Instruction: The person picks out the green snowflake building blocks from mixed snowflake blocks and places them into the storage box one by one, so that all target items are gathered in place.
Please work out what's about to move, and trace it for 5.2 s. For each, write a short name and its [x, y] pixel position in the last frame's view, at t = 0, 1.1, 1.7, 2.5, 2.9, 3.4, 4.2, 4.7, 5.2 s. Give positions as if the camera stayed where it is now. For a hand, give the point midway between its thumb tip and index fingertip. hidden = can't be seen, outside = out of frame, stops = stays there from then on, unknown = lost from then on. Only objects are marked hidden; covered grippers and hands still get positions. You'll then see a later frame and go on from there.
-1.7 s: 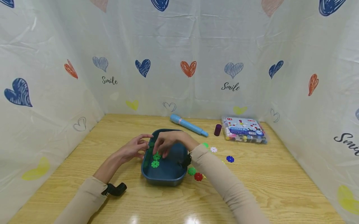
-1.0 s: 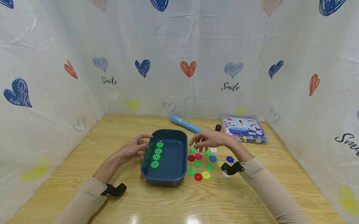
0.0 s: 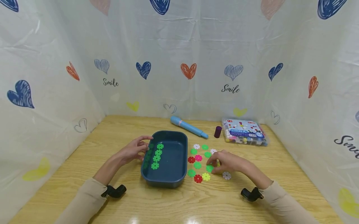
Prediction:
green snowflake block: [210, 169] [212, 167] [208, 155] [193, 145] [179, 146] [167, 149] [156, 166] [155, 171] [154, 173]
right hand: [209, 171] [211, 167] [206, 154] [189, 144] [175, 144] [162, 147] [151, 164] [150, 169] [152, 165]

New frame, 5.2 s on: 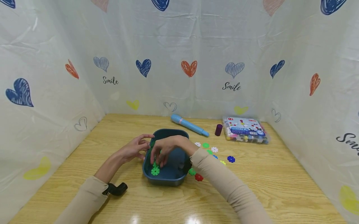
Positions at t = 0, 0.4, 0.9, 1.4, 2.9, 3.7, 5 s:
green snowflake block: [209, 153] [209, 153] [209, 153] [209, 153] [208, 152] [209, 152] [201, 136]
right hand: [152, 164] [165, 150] [188, 141] [208, 150] [207, 154] [208, 152] [199, 135]

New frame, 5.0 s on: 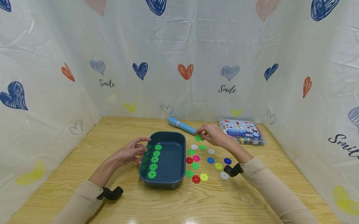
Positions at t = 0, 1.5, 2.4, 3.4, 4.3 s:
green snowflake block: [198, 138] [176, 136] [167, 144] [167, 146] [167, 148]
right hand: [195, 137] [172, 133] [164, 142] [163, 143] [185, 137]

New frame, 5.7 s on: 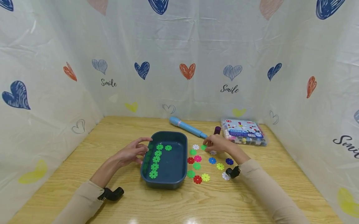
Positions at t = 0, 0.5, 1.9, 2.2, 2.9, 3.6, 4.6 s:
green snowflake block: [204, 147] [204, 147] [204, 147] [205, 147] [204, 144] [197, 133] [174, 138]
right hand: [203, 149] [203, 148] [203, 148] [204, 147] [202, 142] [195, 131] [171, 136]

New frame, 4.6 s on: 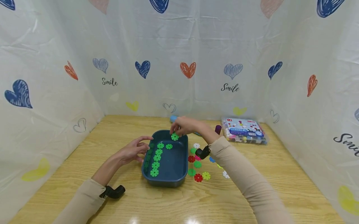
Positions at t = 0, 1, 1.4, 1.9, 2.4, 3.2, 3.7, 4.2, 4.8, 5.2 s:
green snowflake block: [175, 137] [168, 150] stops
right hand: [171, 134] [165, 148] [165, 148] [167, 143] [179, 139] [199, 153] [196, 164] stops

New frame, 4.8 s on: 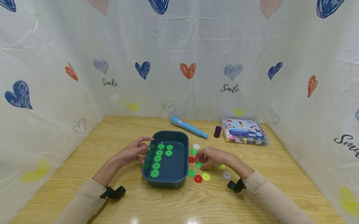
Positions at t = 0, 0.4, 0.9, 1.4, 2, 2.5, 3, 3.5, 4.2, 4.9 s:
green snowflake block: [199, 165] [199, 165] [199, 163] [200, 153] [190, 144] [180, 145] [172, 146] [167, 155] [167, 159] [167, 160]
right hand: [198, 168] [197, 167] [198, 163] [197, 153] [187, 143] [176, 143] [168, 144] [163, 153] [162, 156] [170, 149]

